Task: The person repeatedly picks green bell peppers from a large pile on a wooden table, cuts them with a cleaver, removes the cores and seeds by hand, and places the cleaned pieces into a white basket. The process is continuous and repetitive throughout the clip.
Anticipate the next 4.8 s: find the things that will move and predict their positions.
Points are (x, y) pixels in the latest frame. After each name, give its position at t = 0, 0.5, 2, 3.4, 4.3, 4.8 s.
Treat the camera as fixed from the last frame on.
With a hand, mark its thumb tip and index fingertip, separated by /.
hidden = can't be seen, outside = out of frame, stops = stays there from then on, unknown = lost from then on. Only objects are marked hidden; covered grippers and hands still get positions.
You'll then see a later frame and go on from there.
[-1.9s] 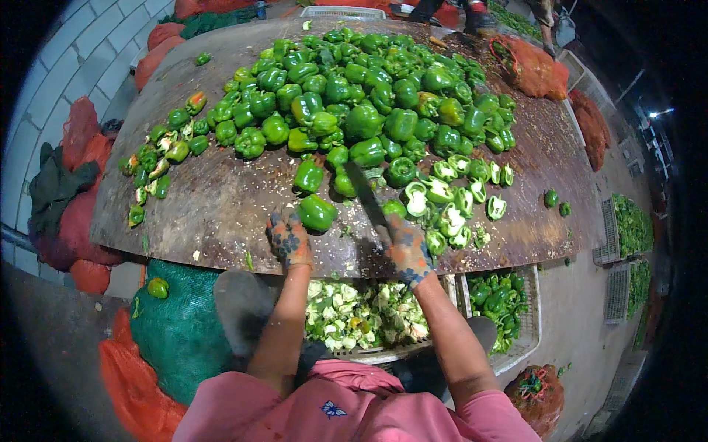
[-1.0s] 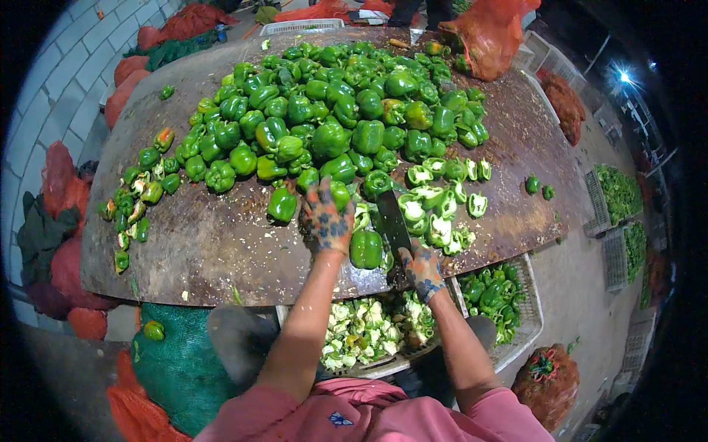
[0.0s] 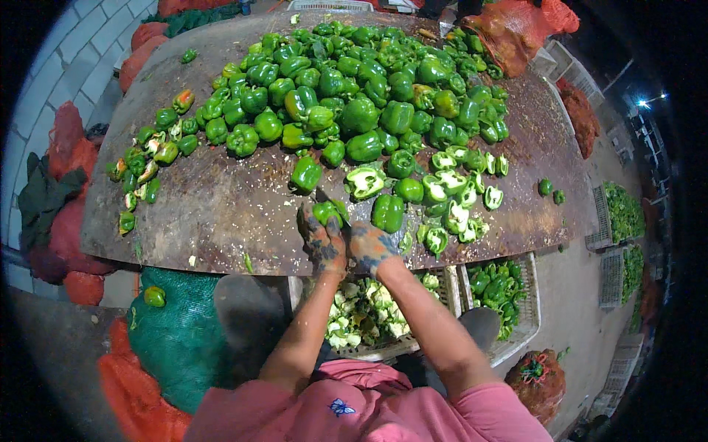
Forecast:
cleaver with wooden handle: (337, 212) (355, 227) (384, 198) (381, 205) (324, 188) (512, 220)
small green bell pepper: (329, 213) (360, 212) (350, 190) stops
green bell pepper: (305, 173) (304, 166) (301, 179) (324, 205) hidden hidden
green bell pepper: hidden hidden hidden (311, 143) (300, 211) (302, 207)
green pepper half: hidden hidden hidden (342, 256) (342, 256) (370, 280)
left hand: (329, 220)/(311, 208) (311, 175)/(307, 155) (311, 196)/(296, 177) (318, 148)/(307, 136) (290, 217)/(283, 218) (332, 324)/(335, 301)
right hand: (354, 242)/(354, 234) (370, 257)/(376, 248) (377, 231)/(388, 220) (374, 234)/(375, 226) (350, 226)/(356, 210) (495, 246)/(500, 245)

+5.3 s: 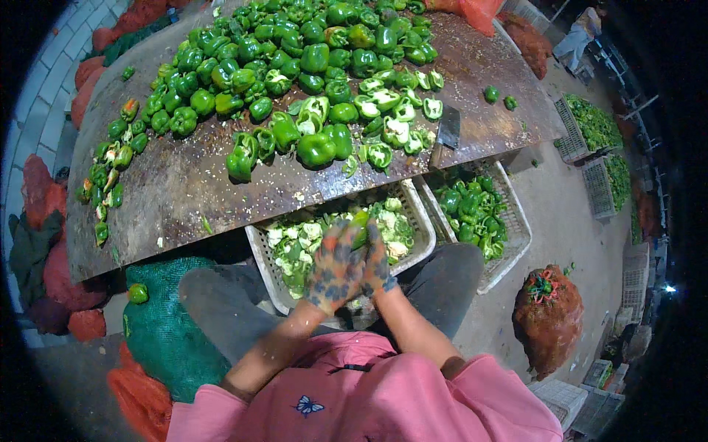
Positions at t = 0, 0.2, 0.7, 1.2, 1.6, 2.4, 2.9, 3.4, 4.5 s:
green pepper half: (358, 227) (377, 241) (363, 253) (387, 237) (421, 223) (388, 195) hidden hidden hidden
green pepper half: (395, 131) (395, 131) (395, 131) (395, 131) (395, 131) (395, 131) (395, 131) (410, 174) hidden
left hand: (354, 260)/(349, 229) (352, 281)/(345, 252) (367, 277)/(359, 248) (394, 263)/(394, 247) (425, 245)/(415, 238) (385, 200)/(385, 183) (392, 187)/(390, 175) (399, 177)/(398, 160) (219, 210)/(217, 206)
right hand: (367, 231)/(356, 212) (401, 221)/(361, 210) (371, 260)/(354, 240) (404, 251)/(389, 234) (429, 231)/(418, 220) (385, 204)/(386, 177) (447, 188)/(461, 177) (412, 167)/(409, 147) (452, 182)/(468, 164)

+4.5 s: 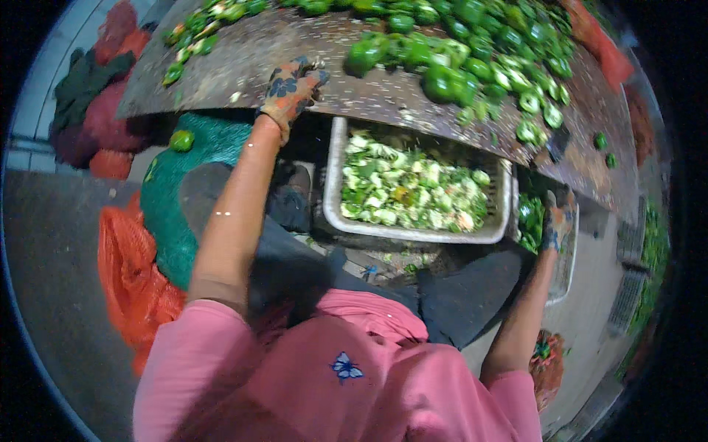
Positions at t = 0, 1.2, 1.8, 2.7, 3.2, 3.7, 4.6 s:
green pepper half: hidden (316, 154) (370, 166) (483, 200) (513, 193) (498, 224) hidden
small green pepper half: hidden (530, 135) (530, 135) (530, 135) (530, 135) (530, 135) (523, 168)
left hand: (330, 81)/(328, 78) (309, 149)/(316, 146) (457, 174)/(458, 169) (481, 213)/(492, 187) (511, 196)/(519, 176) (487, 205)/(522, 181) (521, 169)/(517, 168)
right hand: (544, 192)/(563, 185) (408, 201)/(409, 197) (460, 192)/(468, 178) (472, 210)/(478, 191) (497, 200)/(499, 183) (506, 209)/(508, 196) (529, 158)/(520, 149)

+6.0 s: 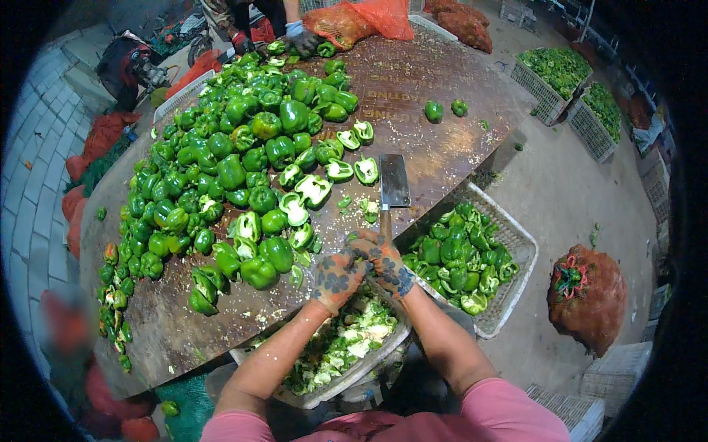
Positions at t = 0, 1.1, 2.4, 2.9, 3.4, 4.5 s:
green pepper half: (366, 170) (366, 170) (366, 170) (351, 188) (365, 268) hidden
green pepper half: (338, 170) (369, 243) hidden hidden hidden hidden
left hand: (367, 265)/(358, 264) (366, 259)/(362, 236) (366, 221)/(364, 211) (349, 197)/(347, 191) (364, 281)/(356, 265) (336, 282)/(334, 271)
right hand: (364, 257)/(352, 246) (375, 224)/(359, 223) (391, 228)/(397, 215) (374, 225)/(375, 208) (357, 264)/(345, 249) (330, 277)/(322, 259)

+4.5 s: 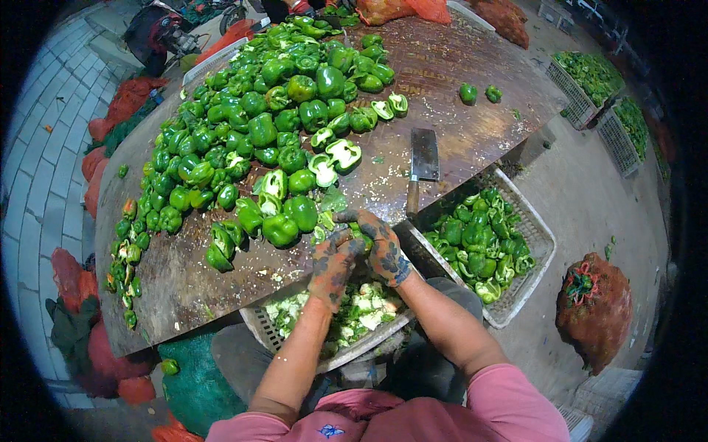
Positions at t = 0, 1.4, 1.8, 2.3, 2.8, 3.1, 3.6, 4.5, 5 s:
large green pepper half: (280, 230) (280, 230) (280, 230) (280, 230) (280, 230) (280, 230) (280, 230) (278, 229) (318, 267)
green pepper half: (344, 155) (344, 155) (344, 155) (344, 155) (344, 155) (348, 146) (398, 219) hidden hidden
green pepper half: (323, 169) (354, 216) (372, 255) (385, 228) (401, 227) hidden hidden hidden hidden
left hand: (360, 244)/(359, 233) (359, 231)/(347, 212) (369, 262)/(363, 253) (380, 244)/(374, 234) (391, 254)/(378, 247) (345, 173)/(350, 153) (385, 239)/(380, 223) (304, 244)/(293, 215) (327, 281)/(302, 266)
right hand: (354, 239)/(348, 219) (368, 210)/(356, 198) (362, 247)/(355, 230) (386, 217)/(379, 218) (402, 213)/(399, 202) (416, 202)/(424, 190) (388, 218)/(378, 198) (424, 209)/(430, 197) (337, 243)/(325, 231)

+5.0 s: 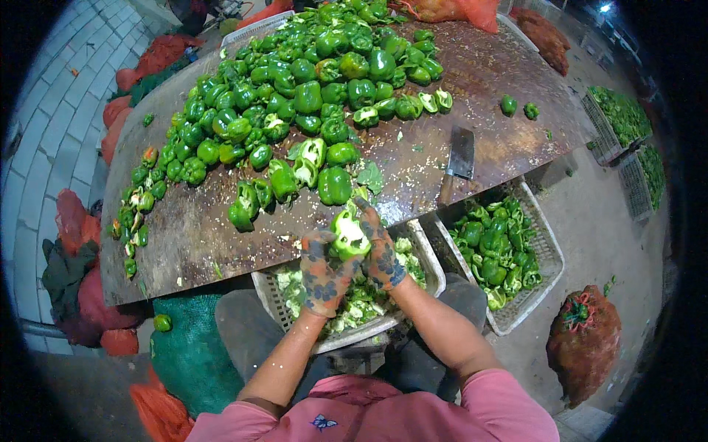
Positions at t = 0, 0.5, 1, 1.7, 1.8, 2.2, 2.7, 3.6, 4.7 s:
large green pepper half: (350, 238) (356, 237) (326, 266) (351, 240) (359, 228) (355, 230) (381, 228) (372, 233) hidden
left hand: (353, 254)/(332, 234) (360, 258)/(348, 244) (354, 260)/(357, 251) (320, 225)/(322, 216) (347, 245)/(346, 233) (323, 253)/(337, 240) (359, 253)/(360, 246) (339, 240)/(340, 238) (304, 269)/(293, 253)
right hand: (369, 218)/(356, 206) (366, 225)/(366, 206) (352, 234)/(336, 237) (362, 227)/(354, 218) (367, 218)/(365, 205) (339, 237)/(340, 217) (376, 233)/(368, 214) (355, 241)/(364, 220) (330, 239)/(312, 235)

